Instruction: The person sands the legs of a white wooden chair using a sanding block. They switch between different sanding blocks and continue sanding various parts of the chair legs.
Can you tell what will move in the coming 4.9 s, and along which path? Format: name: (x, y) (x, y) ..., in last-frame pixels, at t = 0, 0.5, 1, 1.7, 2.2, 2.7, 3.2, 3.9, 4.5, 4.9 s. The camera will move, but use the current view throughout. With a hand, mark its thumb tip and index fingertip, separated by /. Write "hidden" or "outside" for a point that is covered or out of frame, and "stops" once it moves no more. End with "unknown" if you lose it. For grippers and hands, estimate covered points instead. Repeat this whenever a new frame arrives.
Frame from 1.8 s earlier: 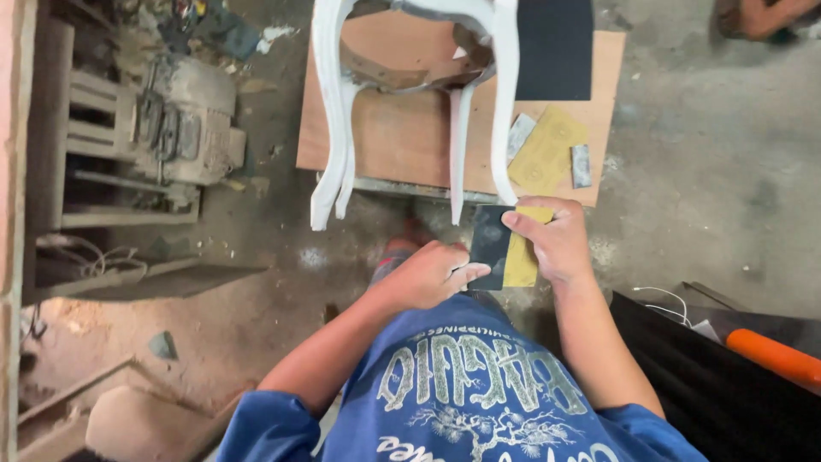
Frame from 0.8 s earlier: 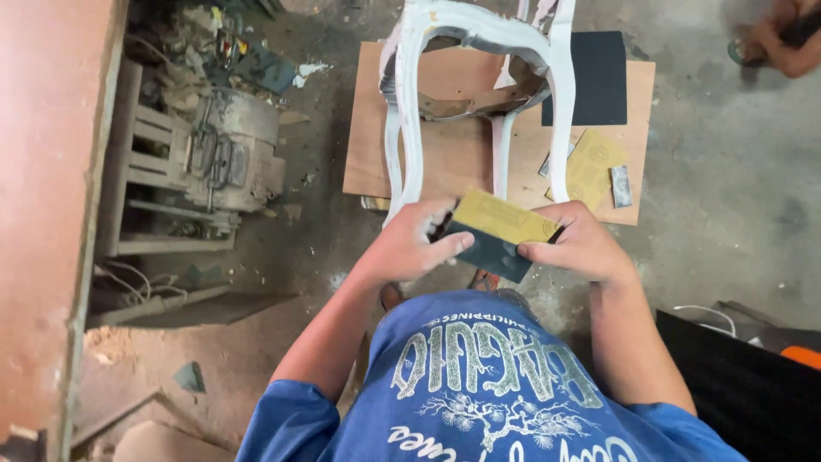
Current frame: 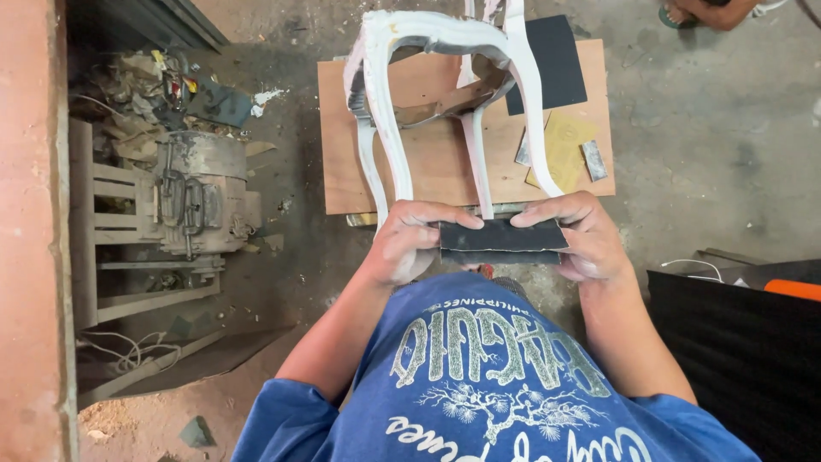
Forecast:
black sandpaper piece with yellow backing: (500, 240) (484, 231) (474, 253) (479, 254) (503, 247) (499, 234) (434, 210) (405, 245) (369, 129) (398, 180)
left hand: (442, 239)/(472, 227) (461, 233)/(470, 201) (478, 258)/(480, 237) (479, 260)/(484, 246) (506, 250)/(496, 256) (495, 233)/(456, 205) (436, 222)/(430, 201) (390, 251)/(397, 223) (356, 152)/(386, 124) (385, 189)/(411, 190)
right hand: (538, 239)/(516, 219) (511, 240)/(511, 208) (480, 265)/(499, 271) (486, 276)/(488, 259) (509, 264)/(510, 260) (502, 245)/(499, 223) (436, 226)/(440, 219) (416, 245)/(420, 241) (425, 211)/(422, 215) (437, 225)/(424, 216)

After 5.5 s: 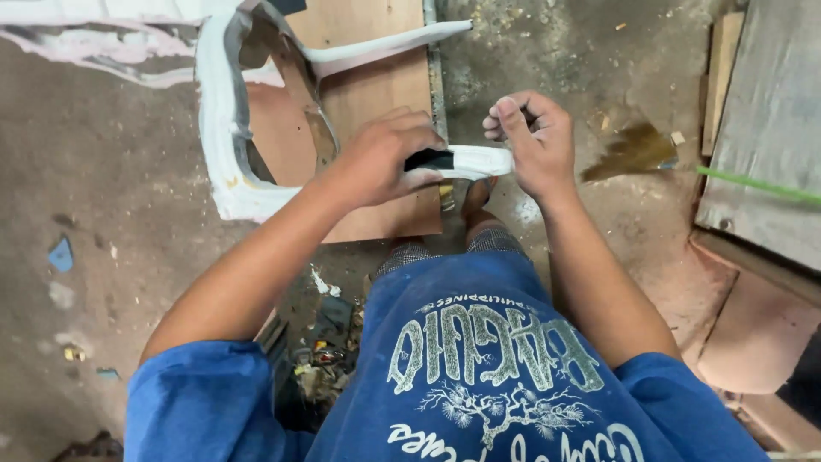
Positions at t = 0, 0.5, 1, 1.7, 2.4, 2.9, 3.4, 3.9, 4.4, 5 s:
black sandpaper piece with yellow backing: (428, 160) (460, 162) (404, 162) (444, 156) (467, 159) (436, 157) (469, 131) (531, 110) (467, 153) (429, 159)
left hand: (445, 177)/(440, 151) (471, 177)/(460, 160) (406, 181)/(408, 151) (448, 170)/(442, 163) (463, 168)/(447, 167) (436, 169)/(427, 164) (474, 104)/(480, 119) (451, 203)/(435, 151) (344, 203)/(306, 140) (323, 193)/(320, 183)
right hand: (502, 101)/(494, 117) (508, 95)/(504, 108) (502, 100)/(500, 110) (491, 102)/(498, 107) (496, 100)/(496, 108) (490, 105)/(494, 109) (484, 152)/(481, 102) (511, 131)/(525, 108) (467, 167)/(457, 127) (434, 169)/(421, 151)

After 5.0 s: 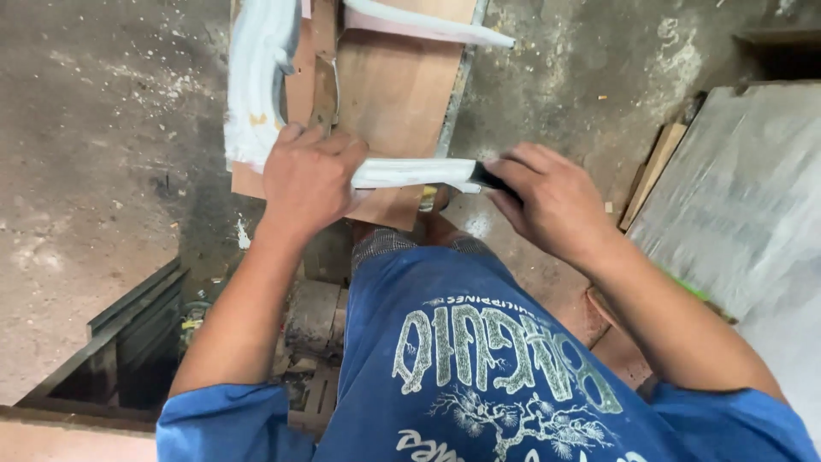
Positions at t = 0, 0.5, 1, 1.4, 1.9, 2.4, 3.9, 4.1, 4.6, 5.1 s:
black sandpaper piece with yellow backing: (494, 181) (515, 181) (481, 173) (614, 126) (578, 183) (570, 182) (421, 187) (446, 187) (528, 189) (612, 213)
left hand: (353, 169)/(355, 158) (345, 168)/(351, 157) (343, 161)/(354, 157) (342, 166)/(350, 162) (355, 175)/(356, 152) (365, 188)/(353, 154) (344, 164)/(360, 150) (321, 177)/(303, 130) (291, 158)/(302, 144) (401, 191)/(367, 127)
right hand: (494, 192)/(490, 171) (513, 202)/(509, 175) (476, 191)/(470, 162) (596, 138)/(592, 127) (554, 198)/(574, 185) (551, 204)/(565, 192) (439, 201)/(422, 180) (463, 203)/(438, 175) (548, 202)/(518, 153) (611, 238)/(598, 206)

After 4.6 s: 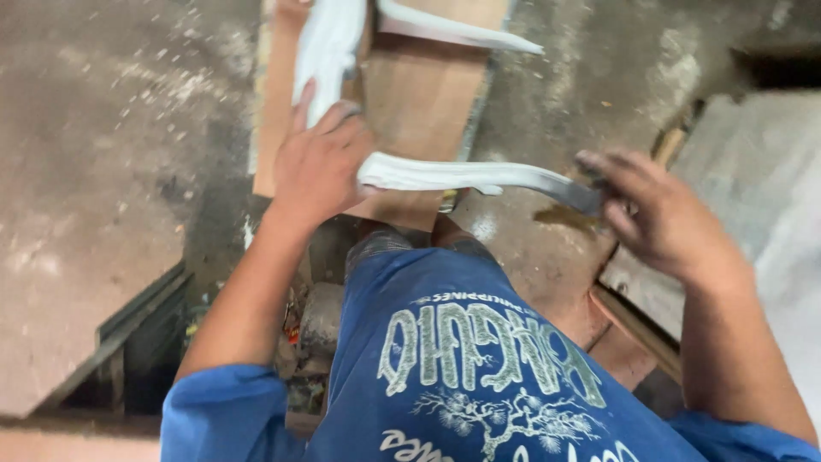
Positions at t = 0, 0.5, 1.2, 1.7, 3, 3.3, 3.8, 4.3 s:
black sandpaper piece with yellow backing: (590, 190) (663, 214) (646, 193) (640, 193) (663, 163) (647, 214) (631, 216) (651, 241)
left hand: (352, 160)/(366, 146) (463, 192)/(428, 131) (450, 187)/(401, 158) (446, 182)/(395, 171) (444, 191)/(383, 166) (444, 184)/(385, 164) (442, 184)/(388, 157) (447, 182)/(388, 165)
right hand: (609, 203)/(582, 156) (660, 237)/(651, 207) (623, 212)/(634, 195) (618, 213)/(632, 184) (645, 172)/(663, 155) (623, 188)/(620, 185) (605, 178)/(607, 181) (635, 198)/(632, 181)

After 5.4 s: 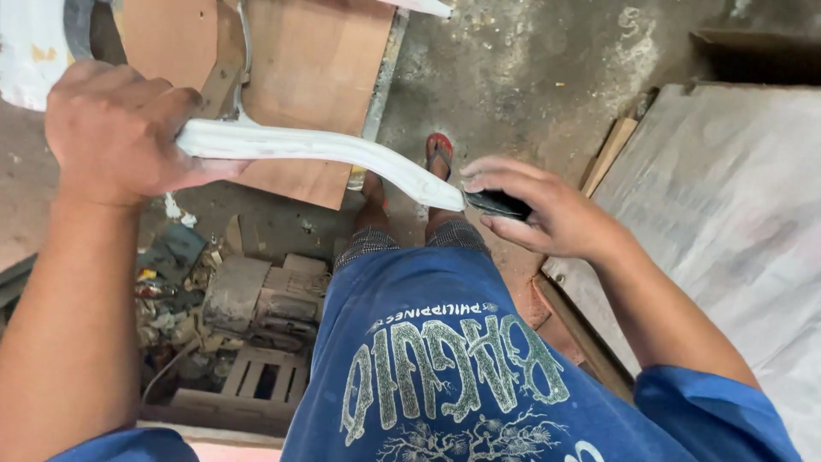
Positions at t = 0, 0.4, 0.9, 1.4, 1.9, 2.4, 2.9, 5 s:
black sandpaper piece with yellow backing: (495, 204) (470, 209) (471, 211) (476, 204) (480, 202) (484, 200) (482, 198) (420, 184)
left hand: (262, 162)/(165, 135) (252, 166)/(170, 125) (261, 158)/(162, 135) (257, 162)/(178, 115) (255, 173)/(175, 117) stops
right hand: (484, 224)/(461, 187) (479, 224)/(463, 195) (486, 230)/(462, 204) (489, 213)/(458, 194) (494, 228)/(463, 206) (476, 224)/(457, 200) (473, 225)/(454, 202) (424, 197)/(389, 169)

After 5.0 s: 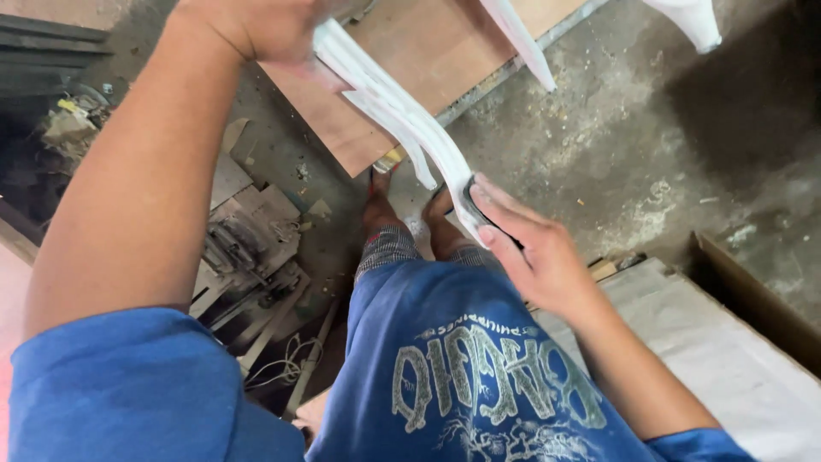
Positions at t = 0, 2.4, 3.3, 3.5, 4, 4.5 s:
black sandpaper piece with yellow backing: (482, 208) (440, 153) outside outside outside outside
right hand: (479, 220)/(464, 179) (460, 183)/(433, 148) (321, 57)/outside (321, 31)/outside (292, 32)/outside outside

